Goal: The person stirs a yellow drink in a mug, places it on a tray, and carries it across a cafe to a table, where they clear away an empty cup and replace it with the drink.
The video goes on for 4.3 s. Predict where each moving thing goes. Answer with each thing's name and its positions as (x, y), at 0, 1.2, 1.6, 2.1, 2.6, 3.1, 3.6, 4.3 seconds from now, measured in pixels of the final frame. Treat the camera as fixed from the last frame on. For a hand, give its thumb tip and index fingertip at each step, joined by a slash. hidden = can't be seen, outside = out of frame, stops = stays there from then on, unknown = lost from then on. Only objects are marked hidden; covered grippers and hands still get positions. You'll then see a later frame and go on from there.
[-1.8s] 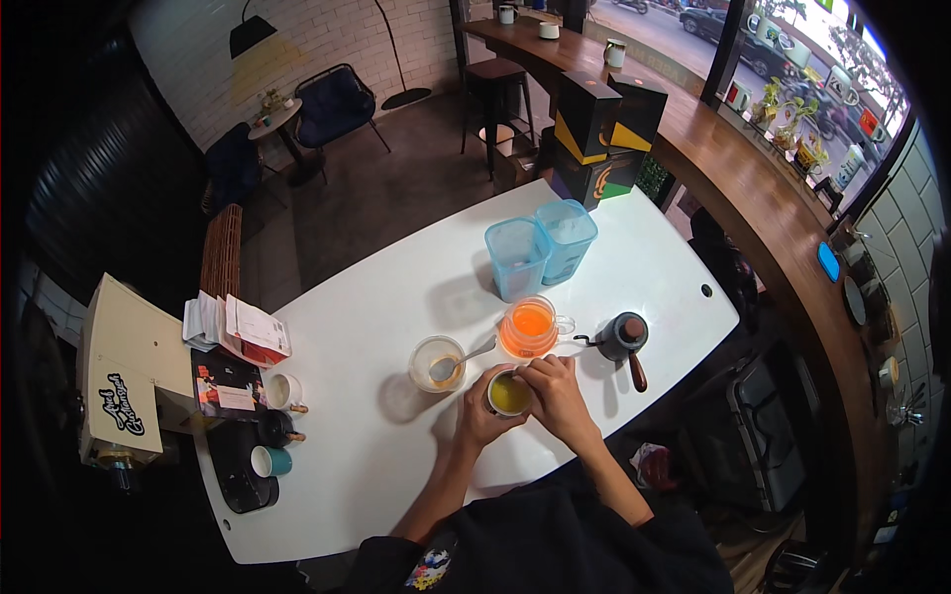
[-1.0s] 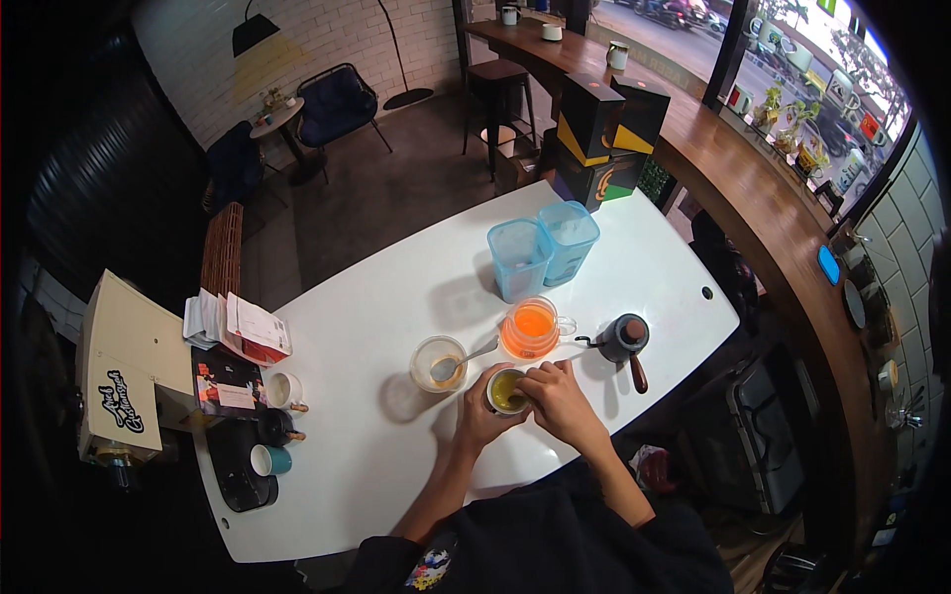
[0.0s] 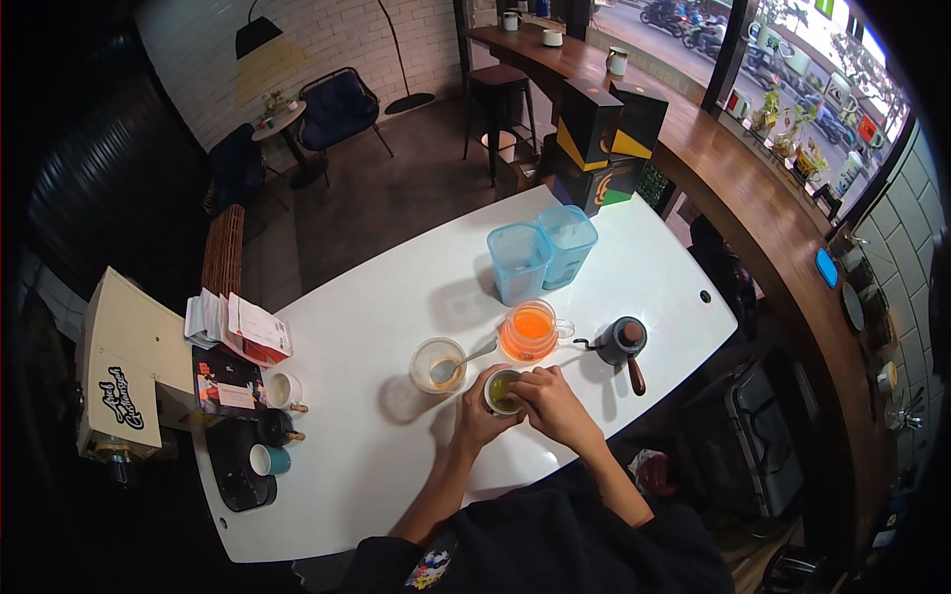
dark metal spoon: (507, 392) (528, 388) (559, 341) (560, 324) (544, 333) stops
right hand: (519, 400)/(511, 394) (548, 384)/(546, 380) (614, 337)/(600, 338) (588, 324)/(582, 324) (552, 328)/(554, 327) (546, 361)/(547, 347) (454, 443)/(457, 441) outside

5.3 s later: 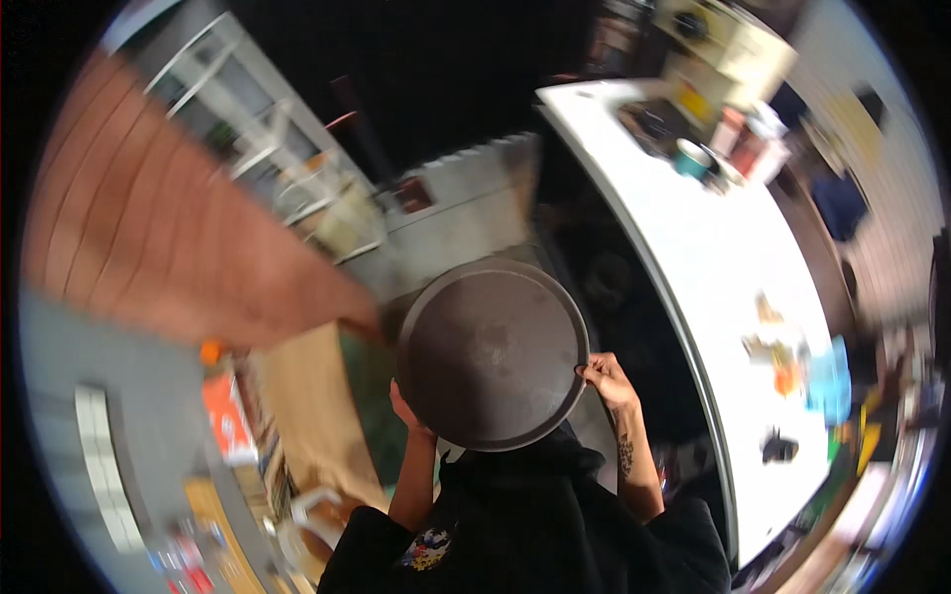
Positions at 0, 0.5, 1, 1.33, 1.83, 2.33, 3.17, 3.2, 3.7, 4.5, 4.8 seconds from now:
white mug with yellow drink: (764, 350) (764, 350) (766, 353) (740, 296) (601, 205) (495, 164) (506, 59) (509, 56) (555, 43) (662, 51) (700, 66)
round dark brown serving tray: (492, 355) (600, 334) (614, 312) (620, 304) (584, 236) (492, 174) (508, 59) (511, 57) (555, 41) (664, 48) (702, 63)
left hand: (388, 384)/(420, 360) (507, 307)/(531, 313) (530, 341)/(537, 335) (533, 288)/(553, 284) (496, 266)/(510, 253) (409, 201)/(419, 188) (448, 74)/(454, 76) (452, 68)/(458, 71) (527, 33)/(528, 47) (648, 40)/(648, 49) (689, 56)/(688, 63)
right hand: (578, 370)/(571, 375) (734, 365)/(741, 360) (745, 355)/(732, 354) (717, 321)/(705, 330) (602, 244)/(599, 253) (563, 138)/(563, 136) (561, 69)/(570, 68) (562, 65)/(571, 65) (588, 59)/(601, 65) (679, 76)/(692, 82) (711, 90)/(723, 98)

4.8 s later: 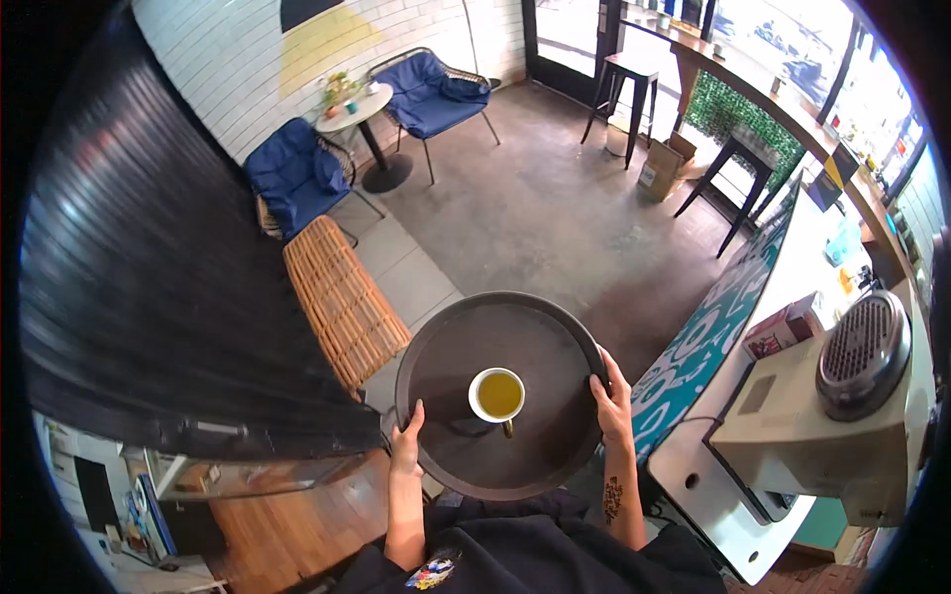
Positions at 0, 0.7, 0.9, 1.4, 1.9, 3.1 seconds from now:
white mug with yellow drink: (496, 395) (458, 198) (430, 172) (382, 130) (348, 118) (326, 138)
round dark brown serving tray: (502, 395) (450, 208) (426, 179) (383, 132) (351, 118) (327, 136)
left hand: (419, 405)/(413, 396) (375, 214)/(394, 221) (370, 186)/(381, 199) (344, 158)/(354, 174) (323, 144)/(332, 150) (307, 142)/(312, 154)
right hand: (591, 377)/(597, 346) (523, 193)/(528, 175) (484, 155)/(488, 142) (418, 98)/(417, 101) (379, 90)/(378, 94) (348, 125)/(343, 118)

